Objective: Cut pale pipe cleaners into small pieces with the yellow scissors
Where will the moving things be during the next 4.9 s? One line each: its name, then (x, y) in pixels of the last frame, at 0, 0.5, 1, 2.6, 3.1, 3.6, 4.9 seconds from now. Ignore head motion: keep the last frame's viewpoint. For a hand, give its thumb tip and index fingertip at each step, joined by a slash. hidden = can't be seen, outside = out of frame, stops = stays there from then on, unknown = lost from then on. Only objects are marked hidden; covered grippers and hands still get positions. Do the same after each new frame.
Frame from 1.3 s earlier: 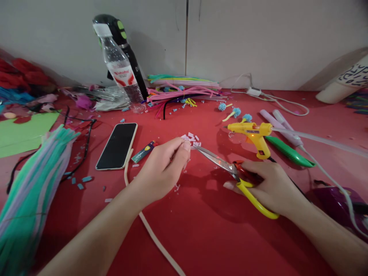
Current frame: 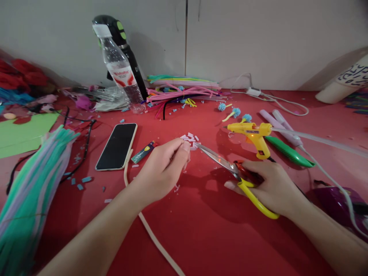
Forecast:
short pale pink pipe cleaner piece: (191, 148) (191, 148) (191, 148) (158, 177) hidden hidden hidden
left hand: (188, 145)/(183, 164) (187, 145)/(183, 164) (187, 143)/(181, 165) (152, 171)/(144, 176) (156, 152)/(160, 150) (163, 153)/(166, 155) (189, 137)/(184, 134)
right hand: (227, 184)/(254, 183) (228, 183)/(255, 183) (227, 185)/(253, 183) (227, 183)/(253, 182) (228, 182)/(254, 182) (227, 178)/(257, 179) (230, 176)/(258, 178)

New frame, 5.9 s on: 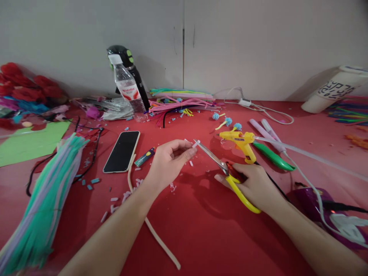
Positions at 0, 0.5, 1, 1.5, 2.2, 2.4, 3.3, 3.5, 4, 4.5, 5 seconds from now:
short pale pink pipe cleaner piece: (196, 144) (197, 145) (191, 145) (185, 148) (187, 149) stops
left hand: (196, 151)/(194, 150) (195, 148)/(195, 152) (191, 146)/(191, 152) (180, 147)/(177, 157) (184, 148)/(181, 158) (184, 149)/(181, 159) (186, 149)/(182, 159) stops

